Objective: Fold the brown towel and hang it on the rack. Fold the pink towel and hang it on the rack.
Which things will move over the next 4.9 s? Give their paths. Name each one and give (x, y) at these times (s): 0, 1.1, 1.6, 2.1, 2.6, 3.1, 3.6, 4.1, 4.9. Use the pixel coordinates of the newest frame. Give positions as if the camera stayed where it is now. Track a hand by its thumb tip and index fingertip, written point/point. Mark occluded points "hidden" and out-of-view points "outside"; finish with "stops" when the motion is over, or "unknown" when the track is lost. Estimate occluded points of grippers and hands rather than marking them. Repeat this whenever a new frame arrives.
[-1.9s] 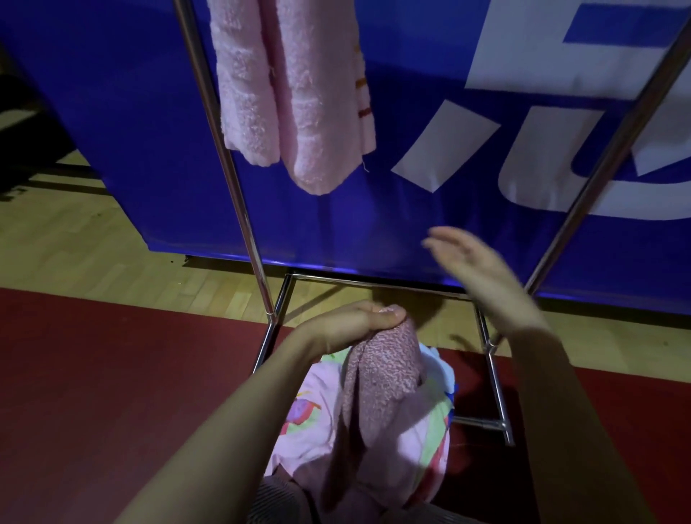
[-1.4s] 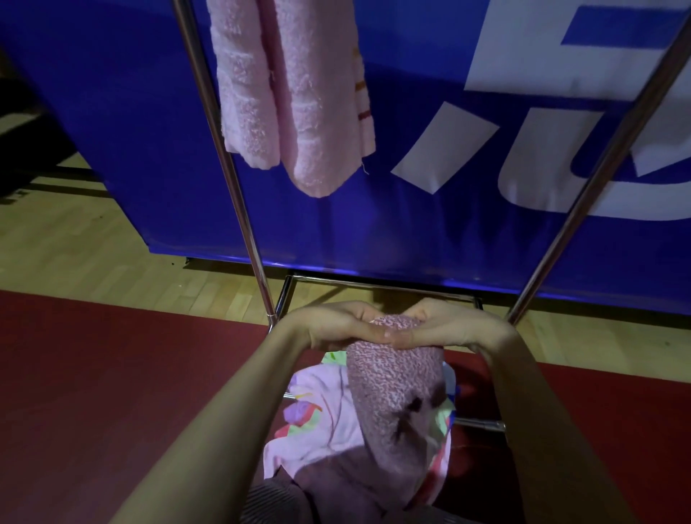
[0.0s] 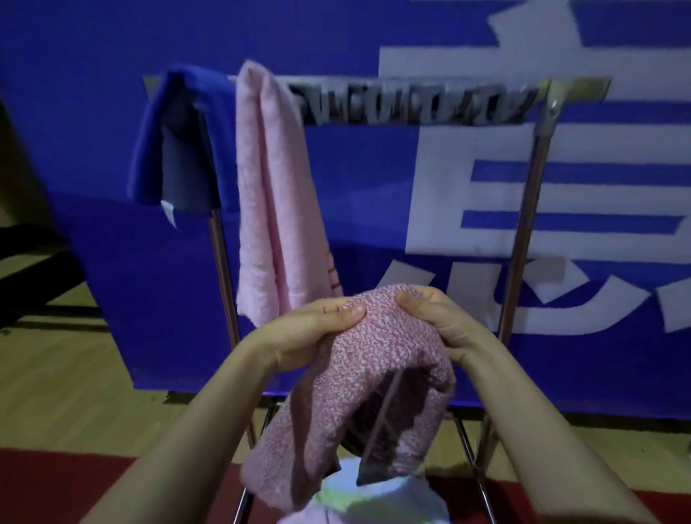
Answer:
brown speckled towel: (362, 373) (329, 170) (325, 167) (339, 215) (339, 314) stops
pink towel with thin stripes: (335, 515) (335, 515) (335, 515) (335, 515) (335, 515) (335, 515) (355, 485) (361, 480) (360, 467)
left hand: (376, 316)/(387, 314) (307, 111)/(324, 116) unknown
right hand: (401, 304)/(372, 303) (337, 87)/(327, 101) (338, 97)/(332, 133) (388, 313)/(381, 327) (380, 494)/(373, 515) (360, 522)/outside (378, 518)/outside (352, 465)/(353, 416) (379, 463)/(379, 419)

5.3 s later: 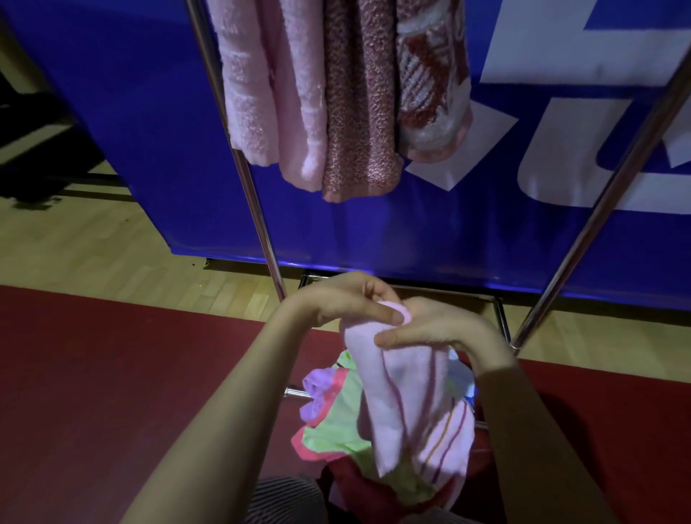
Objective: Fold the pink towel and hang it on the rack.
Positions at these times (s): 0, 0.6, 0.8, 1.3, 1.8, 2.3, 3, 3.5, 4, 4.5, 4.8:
pink towel with thin stripes: (408, 389) (419, 347) (400, 372) (411, 399) (418, 355) (442, 287) (422, 329) (417, 352) (417, 349) (411, 360) (405, 344)
left hand: (401, 320)/(407, 317) (391, 288)/(382, 300) (412, 315)/(407, 321) (405, 328)/(392, 322) (337, 275)/(323, 291) (267, 187)/(281, 194) (372, 238)/(376, 256) (436, 265)/(440, 263) (400, 276)/(417, 278) (379, 277)/(400, 280) (366, 257)/(385, 254)
right hand: (366, 338)/(372, 332) (447, 257)/(446, 266) (427, 251)/(442, 236) (410, 324)/(429, 325) (470, 278)/(478, 286) (531, 202)/(535, 219) (437, 245)/(442, 277) (454, 213)/(419, 264) (431, 259)/(429, 287) (423, 336)/(414, 324) (430, 303)/(431, 304)

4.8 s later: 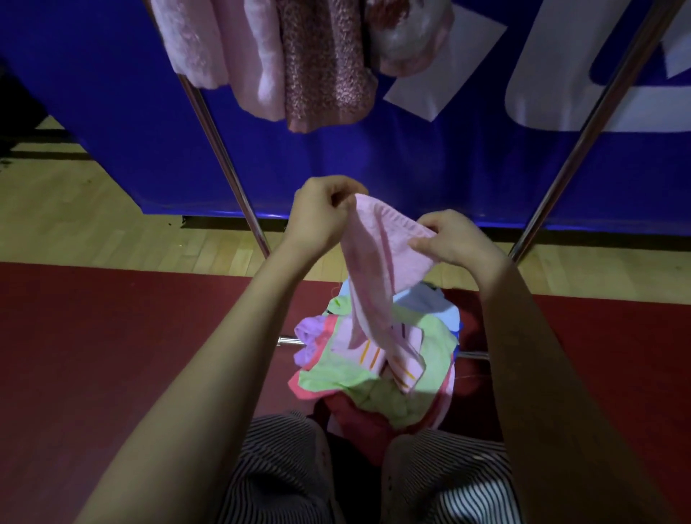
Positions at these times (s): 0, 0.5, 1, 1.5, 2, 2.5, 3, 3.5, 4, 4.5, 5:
pink towel with thin stripes: (380, 276) (383, 270) (385, 271) (412, 259) (373, 271) (427, 351) (407, 340) (388, 324) (399, 335) (416, 303) (427, 226)
left hand: (343, 195)/(363, 191) (335, 192)/(343, 184) (325, 162)/(339, 161) outside/(302, 1) outside outside unknown
right hand: (412, 241)/(414, 242) (430, 204)/(428, 203) (462, 176)/(459, 171) (558, 24)/(556, 21) outside outside outside (416, 11)/outside unknown

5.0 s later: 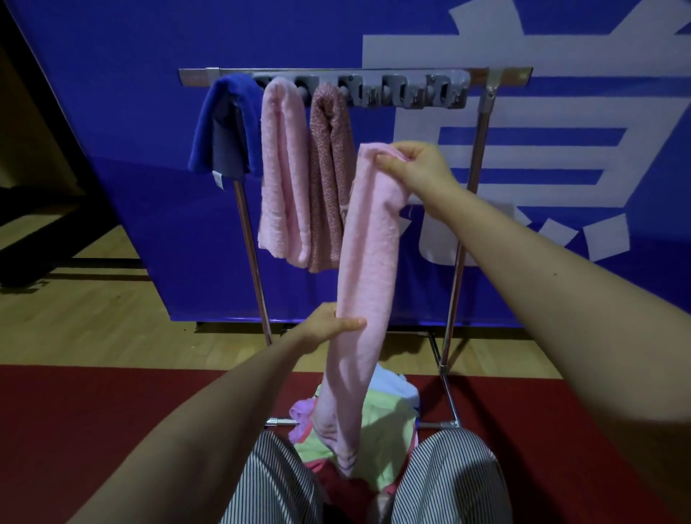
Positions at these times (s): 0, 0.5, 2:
pink towel with thin stripes: (362, 303) (374, 304) (374, 265)
left hand: (366, 324)/(364, 319) (353, 314)/(357, 331) (371, 248)/(383, 263)
right hand: (373, 155)/(372, 152) (497, 167)/(503, 169) (377, 236)/(371, 241)

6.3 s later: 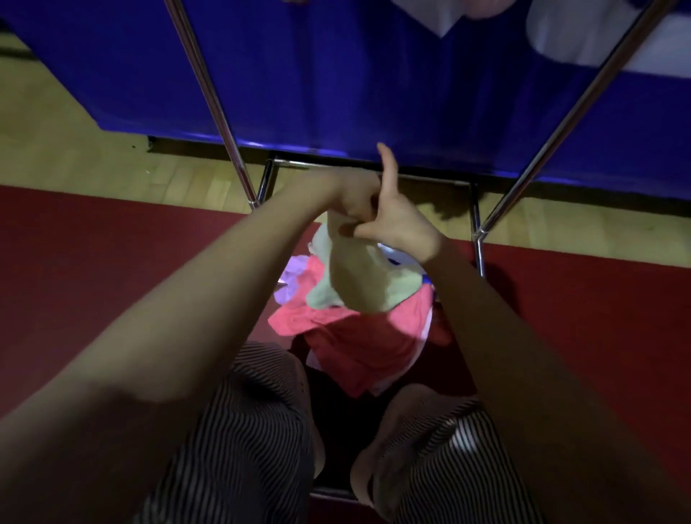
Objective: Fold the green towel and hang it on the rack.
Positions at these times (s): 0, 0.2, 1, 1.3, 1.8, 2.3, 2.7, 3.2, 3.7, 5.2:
light green towel: (362, 270) (354, 259) (371, 249) (376, 241) (349, 250) (383, 221) (352, 247) (356, 255) (356, 259) (373, 179)
right hand: (348, 232)/(381, 153) (361, 223)/(363, 204) (391, 189)/(373, 188) (408, 192)/(392, 193) (351, 187)/(359, 152) (416, 120)/(413, 128) (384, 166)/(382, 182) (355, 218)/(353, 186) (405, 204)/(415, 211) (517, 65)/(508, 105)

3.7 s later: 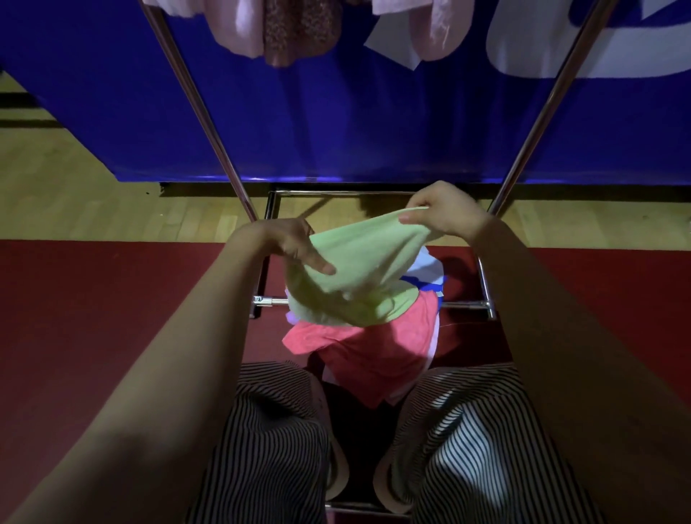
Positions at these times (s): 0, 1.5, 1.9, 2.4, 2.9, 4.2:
light green towel: (356, 270) (361, 198) (379, 226) (377, 258) (372, 259) (363, 226)
left hand: (336, 274)/(323, 264) (241, 88)/(238, 135) (348, 123)/(356, 170) (377, 139)/(386, 173) (373, 143)/(382, 139) (314, 149)/(323, 148)
right hand: (395, 217)/(404, 222) (470, 92)/(468, 125) (403, 125)/(400, 148) (402, 122)/(359, 159) (435, 105)/(370, 149) (410, 182)/(423, 180)

